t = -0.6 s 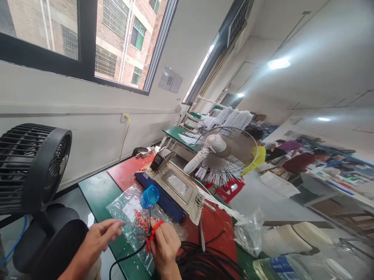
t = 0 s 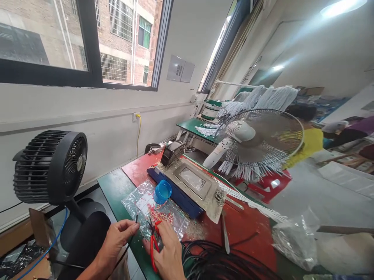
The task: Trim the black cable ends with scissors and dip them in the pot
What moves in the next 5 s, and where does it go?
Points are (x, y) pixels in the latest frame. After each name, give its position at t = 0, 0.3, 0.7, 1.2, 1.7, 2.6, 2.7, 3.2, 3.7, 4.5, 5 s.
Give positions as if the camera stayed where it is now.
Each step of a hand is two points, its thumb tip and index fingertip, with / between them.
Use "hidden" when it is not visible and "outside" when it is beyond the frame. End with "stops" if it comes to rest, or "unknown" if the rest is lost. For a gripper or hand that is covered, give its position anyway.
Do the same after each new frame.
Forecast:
red-handled scissors: (153, 237) (153, 243) (153, 246) (154, 246) (155, 246) (167, 259) (169, 261) outside outside outside outside
bundle of black cables: hidden hidden (69, 276) (69, 276) (69, 276) hidden hidden hidden outside outside (95, 264)
left hand: (139, 223)/(138, 231) (142, 226)/(140, 233) (144, 229)/(141, 236) stops
right hand: (147, 237)/(151, 233) (146, 241)/(144, 256) (146, 242)/(142, 259) stops

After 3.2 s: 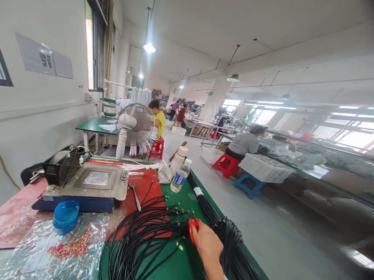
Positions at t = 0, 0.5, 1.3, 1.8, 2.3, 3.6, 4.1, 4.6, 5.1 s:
red-handled scissors: (192, 228) outside outside outside outside outside outside outside outside
right hand: (192, 219)/(193, 228) outside unknown

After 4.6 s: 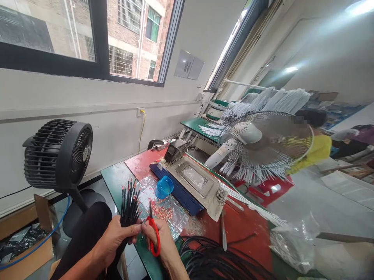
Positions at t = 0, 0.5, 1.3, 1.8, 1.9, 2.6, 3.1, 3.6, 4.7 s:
red-handled scissors: (153, 227) (155, 227) (154, 239) (153, 237) (153, 237) (155, 231) (155, 229) stops
bundle of black cables: (126, 224) (130, 226) (132, 234) (131, 232) (131, 232) (130, 230) (129, 227) stops
left hand: (143, 225)/(141, 227) (145, 227)/(144, 231) (143, 242)/(141, 244) (145, 241)/(140, 243) (144, 240)/(141, 241) (144, 235)/(142, 238) (144, 228)/(143, 227) (142, 224)/(142, 224) (144, 226)/(142, 230)
right hand: (142, 224)/(145, 235) (149, 220)/(146, 238) (147, 233)/(146, 250) (146, 231)/(141, 247) (146, 231)/(141, 247) (146, 225)/(145, 244) (148, 220)/(145, 237) (143, 224)/(145, 236) (149, 218)/(146, 237)

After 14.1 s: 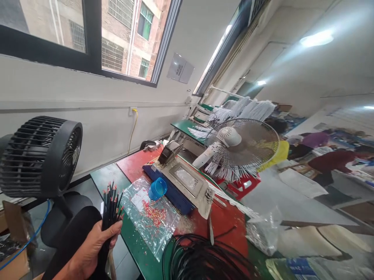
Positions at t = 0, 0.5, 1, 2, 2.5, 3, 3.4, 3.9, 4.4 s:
red-handled scissors: hidden (160, 239) (150, 240) (158, 234) (156, 237) (155, 239) stops
bundle of black cables: (108, 227) (121, 233) (120, 228) (128, 232) (129, 235) (130, 236) (134, 239) (131, 236) (129, 236)
left hand: (122, 220)/(121, 227) (139, 231)/(137, 235) (136, 222)/(134, 227) (142, 233)/(141, 231) (144, 233)/(143, 236) (144, 233)/(141, 243) (147, 241)/(144, 249) (144, 235)/(142, 238) (143, 234)/(140, 239)

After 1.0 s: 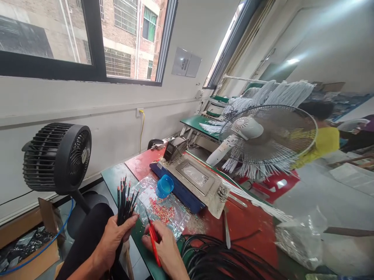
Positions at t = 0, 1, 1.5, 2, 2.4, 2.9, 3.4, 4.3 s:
red-handled scissors: (153, 235) (160, 230) (158, 232) stops
bundle of black cables: (123, 222) (129, 225) (131, 228) (131, 229) (134, 232) (132, 229) stops
left hand: (137, 216)/(137, 222) (143, 227)/(144, 226) (145, 227)/(145, 230) (145, 227)/(142, 236) (147, 235)/(145, 242) (144, 229)/(145, 233) stops
right hand: (142, 235)/(147, 237) (152, 221)/(149, 237) (151, 225)/(146, 242) (149, 228)/(143, 243) (149, 227)/(144, 246) (152, 225)/(146, 245) (151, 223)/(145, 244) (148, 226)/(143, 242)

